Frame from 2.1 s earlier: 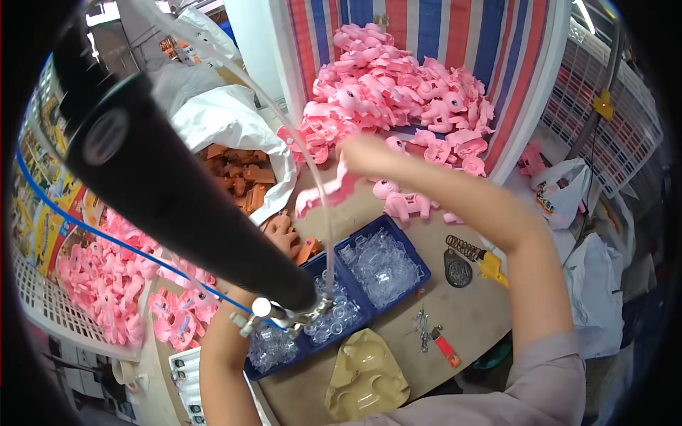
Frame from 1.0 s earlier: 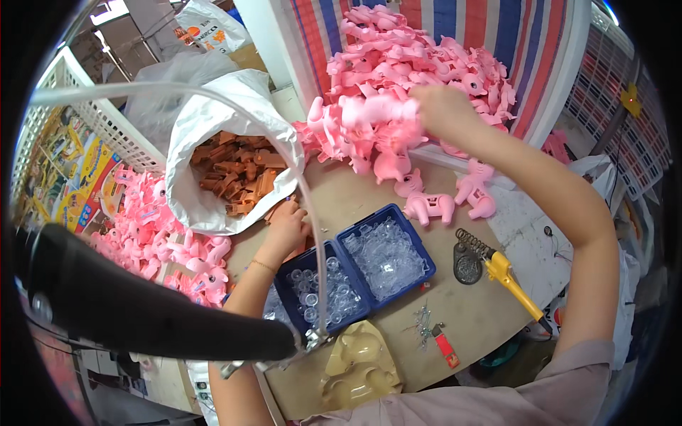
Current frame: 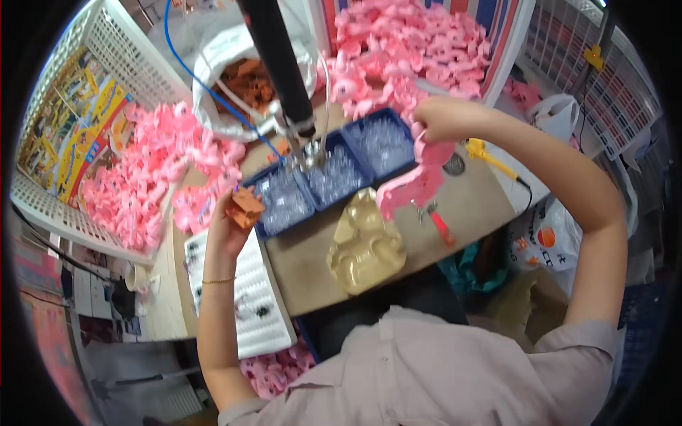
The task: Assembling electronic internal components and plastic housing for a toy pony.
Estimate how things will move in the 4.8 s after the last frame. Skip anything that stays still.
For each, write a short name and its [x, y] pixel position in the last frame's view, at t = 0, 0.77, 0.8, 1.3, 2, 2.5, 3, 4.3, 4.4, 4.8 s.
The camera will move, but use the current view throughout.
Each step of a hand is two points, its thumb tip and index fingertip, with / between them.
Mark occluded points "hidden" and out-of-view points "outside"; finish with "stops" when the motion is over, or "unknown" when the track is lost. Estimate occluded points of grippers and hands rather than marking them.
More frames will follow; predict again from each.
pink pony shell half: [420, 176] [360, 240] [358, 240] [362, 232] stops
orange gearbox module: [245, 208] [319, 281] [318, 280] [341, 255] [341, 239] [357, 255] [373, 239] [339, 254] stops
wire harness with LEDs and speaker: hidden [243, 311] [243, 311] [243, 311] [243, 311] [243, 311] [243, 311] [201, 312] [201, 322] [264, 318]
left hand: [226, 187]/[242, 183] [299, 271]/[322, 263] [299, 270]/[322, 261] [329, 250]/[359, 242] [342, 242]/[345, 241] [360, 281]/[358, 251] [383, 260]/[361, 239] [178, 322]/[195, 318] [173, 326]/[196, 330] [286, 317]/[287, 322]
right hand: [429, 136]/[425, 132] [363, 254]/[353, 233] [360, 254]/[351, 233] [371, 248]/[346, 220] [375, 246]/[370, 236] [384, 264]/[374, 237] [392, 231]/[377, 217] [275, 313]/[265, 307] [271, 307]/[263, 301] [267, 320]/[271, 320]

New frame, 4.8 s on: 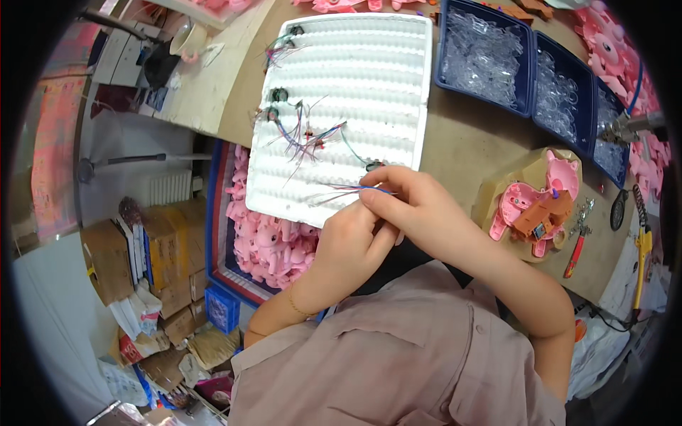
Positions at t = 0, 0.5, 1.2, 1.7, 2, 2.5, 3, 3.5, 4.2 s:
wire harness with LEDs and speaker: [362, 192] [506, 152] [536, 177] [512, 178] [532, 197] [536, 181] [541, 177] [543, 182] [539, 194]
left hand: [397, 215]/[390, 218] [405, 192]/[391, 152] [535, 191]/[534, 173] [512, 195]/[508, 190] [515, 210]/[515, 203] [523, 186]/[534, 184] [517, 193]/[520, 184] [521, 201]/[524, 190] [522, 211]/[521, 198]
right hand: [367, 200]/[365, 195] [521, 179]/[528, 123] [540, 215]/[587, 167] [557, 197]/[556, 181] [530, 203]/[531, 193] [537, 195]/[537, 188] [570, 190]/[562, 188] [561, 175]/[567, 163] [555, 173]/[554, 170]

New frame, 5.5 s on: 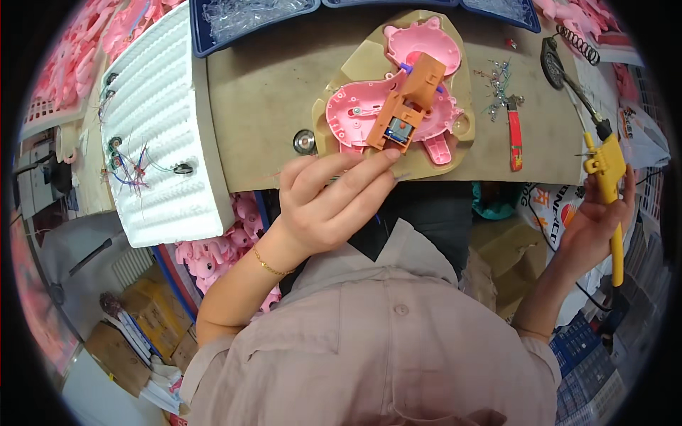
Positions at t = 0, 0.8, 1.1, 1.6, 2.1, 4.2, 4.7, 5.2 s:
wire harness with LEDs and speaker: [357, 170] [352, 168] [347, 172] [348, 173] [348, 170] [348, 145] [350, 159] [353, 158]
yellow soldering iron: [607, 168] [509, 226] [476, 229] [460, 220] [489, 229] [528, 174] [523, 192] [497, 191]
left hand: [372, 182]/[380, 177] [378, 149]/[375, 142] [375, 150]/[372, 143] [374, 151]/[371, 147] [373, 151]/[371, 147] [342, 148]/[346, 149] [376, 144]/[371, 137] [377, 145]/[371, 141]
right hand: [623, 203]/[623, 167] [506, 296]/[556, 237] [475, 279]/[524, 244] [471, 266]/[498, 234] [494, 272]/[497, 218] [526, 268]/[559, 188] [523, 265]/[566, 199] [494, 269]/[539, 220]

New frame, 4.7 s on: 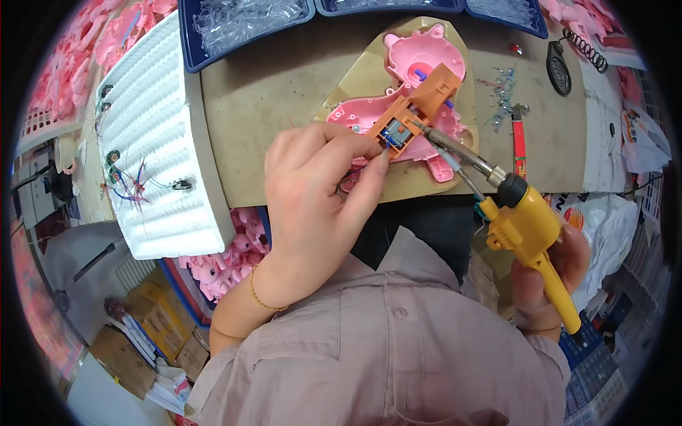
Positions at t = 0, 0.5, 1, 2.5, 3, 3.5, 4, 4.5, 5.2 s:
wire harness with LEDs and speaker: [347, 181] [350, 180] [354, 177] [327, 181] [333, 186] [428, 168] [415, 163] [347, 174] [347, 171]
yellow soldering iron: [524, 222] [500, 226] [498, 232] [551, 202] [570, 184] [541, 90] [541, 81] [563, 159] [494, 240]
left hand: [374, 164]/[369, 158] [374, 166]/[369, 162] [376, 166]/[370, 162] [315, 138]/[315, 130] [324, 139]/[328, 114] [416, 177]/[419, 152] [398, 184]/[407, 172] [360, 160]/[359, 146] [366, 160]/[358, 156]
right hand: [521, 286]/[568, 221] [492, 291]/[538, 246] [487, 300]/[537, 248] [549, 263]/[582, 208] [561, 253]/[583, 192] [488, 160]/[525, 105] [498, 137]/[515, 89] [572, 201]/[589, 161] [489, 291]/[533, 240]

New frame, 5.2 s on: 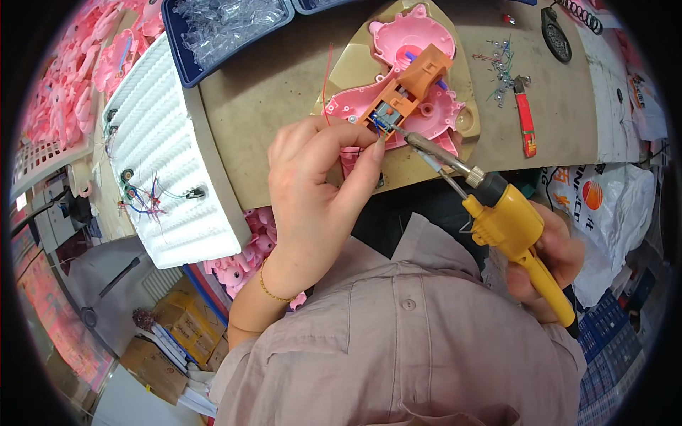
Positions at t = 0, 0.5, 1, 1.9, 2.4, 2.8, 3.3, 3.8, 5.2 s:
orange gearbox module: [406, 93] [406, 93] [406, 93] [375, 98] [376, 95] [377, 96] [364, 113] [430, 126] [430, 126]
wire harness with LEDs and speaker: [350, 162] [352, 164] [354, 184] [359, 163] [360, 160] [361, 160] [350, 176] [339, 191] [336, 122]
yellow soldering iron: [506, 220] [489, 237] [567, 181] [556, 186] [518, 205] [501, 219] [606, 156] [616, 62] [616, 62]
left hand: [367, 149]/[358, 146] [376, 155]/[366, 149] [314, 141]/[317, 120] [392, 138]/[386, 136] [396, 136]/[388, 137] [402, 134]/[390, 138] [383, 146]/[373, 142] [285, 148]/[284, 140] [340, 152]/[329, 129]
right hand: [505, 274]/[545, 217] [507, 268]/[477, 222] [567, 234]/[594, 186] [559, 261]/[585, 189] [513, 264]/[545, 224] [516, 256]/[491, 203] [610, 188]/[621, 158] [604, 87]/[595, 79] [367, 132]/[352, 116]

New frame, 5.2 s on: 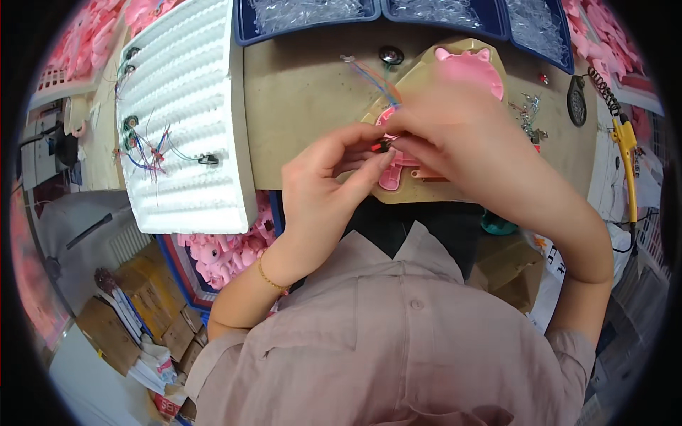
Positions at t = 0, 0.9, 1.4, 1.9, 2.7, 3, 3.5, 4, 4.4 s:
pink pony shell half: [410, 144] [410, 140] [428, 131] [442, 121] [442, 121] [441, 127] [443, 121] [450, 110] [450, 111]
orange gearbox module: [428, 170] [428, 170] [428, 170] [428, 170] [423, 193] stops
wire harness with LEDs and speaker: [386, 128] [384, 108] [381, 99] [422, 98] [432, 82] [414, 76] [397, 98] [417, 92] [415, 92]
left hand: [382, 157]/[375, 133] [363, 173]/[371, 142] [363, 178]/[373, 133] [410, 133]/[405, 93] [422, 99]/[424, 84] [413, 96]/[411, 72] [409, 112]/[411, 90] [428, 103]/[419, 92] [423, 99]/[417, 86]
right hand: [411, 145]/[403, 128] [395, 130]/[383, 101] [391, 70]/[397, 52] [441, 71]/[441, 72] [453, 220]/[462, 208] [463, 70]/[455, 63] [465, 135]/[459, 125] [440, 143]/[434, 128] [442, 145]/[436, 125]

